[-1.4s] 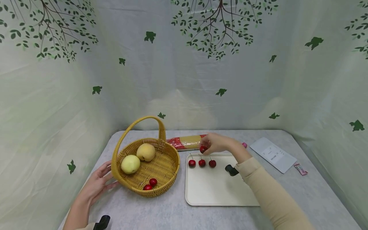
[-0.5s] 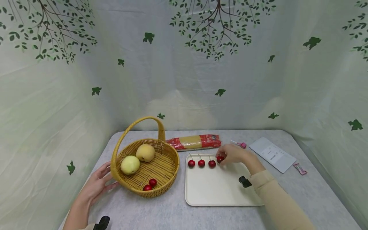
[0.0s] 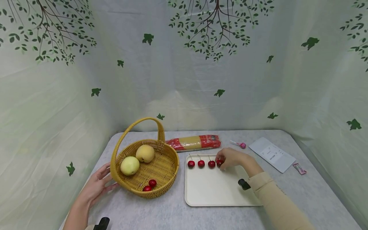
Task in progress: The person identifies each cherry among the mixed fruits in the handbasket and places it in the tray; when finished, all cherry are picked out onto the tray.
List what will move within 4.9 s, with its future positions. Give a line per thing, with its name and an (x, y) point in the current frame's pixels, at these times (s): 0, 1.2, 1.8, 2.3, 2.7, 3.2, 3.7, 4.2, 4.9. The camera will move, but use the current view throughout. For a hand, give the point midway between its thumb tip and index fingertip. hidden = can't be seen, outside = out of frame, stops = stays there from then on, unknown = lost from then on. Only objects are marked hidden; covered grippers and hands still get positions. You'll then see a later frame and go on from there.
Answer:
red cherry: (152, 183) (152, 183) (152, 183) (152, 183) (152, 183) (152, 183) hidden hidden (156, 173)
right hand: (213, 166) (201, 153) (164, 158) (142, 166) (138, 172) (139, 179) (142, 186) (143, 184) (151, 175)

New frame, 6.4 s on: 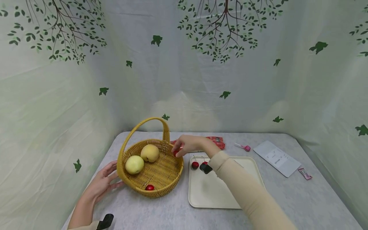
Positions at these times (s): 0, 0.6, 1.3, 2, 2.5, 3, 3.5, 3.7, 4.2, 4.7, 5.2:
red cherry: (175, 152) (188, 147) (206, 150) (229, 157) (233, 161) (236, 164) stops
right hand: (169, 154) (181, 150) (200, 153) (221, 159) (225, 164) (227, 167) (227, 168) (228, 167) (225, 159) (199, 148) (164, 154)

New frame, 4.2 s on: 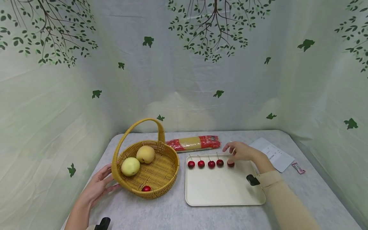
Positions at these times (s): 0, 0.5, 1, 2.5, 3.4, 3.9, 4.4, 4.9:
red cherry: (146, 189) (146, 189) (146, 189) (145, 189) (150, 180) (157, 173) (161, 166) (165, 159)
right hand: (220, 157) (194, 147) (159, 154) (133, 189) (139, 181) (148, 174) (155, 168) (158, 163)

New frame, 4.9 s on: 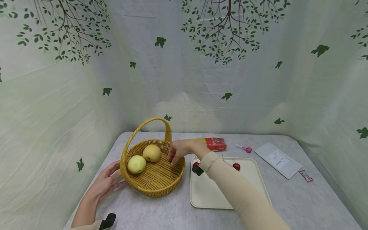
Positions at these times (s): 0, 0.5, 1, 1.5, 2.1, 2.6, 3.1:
red cherry: (171, 159) (176, 156) (187, 154) (204, 154) (223, 154) (240, 158) (247, 164)
right hand: (165, 162) (169, 160) (180, 159) (197, 158) (215, 158) (231, 161) (239, 168)

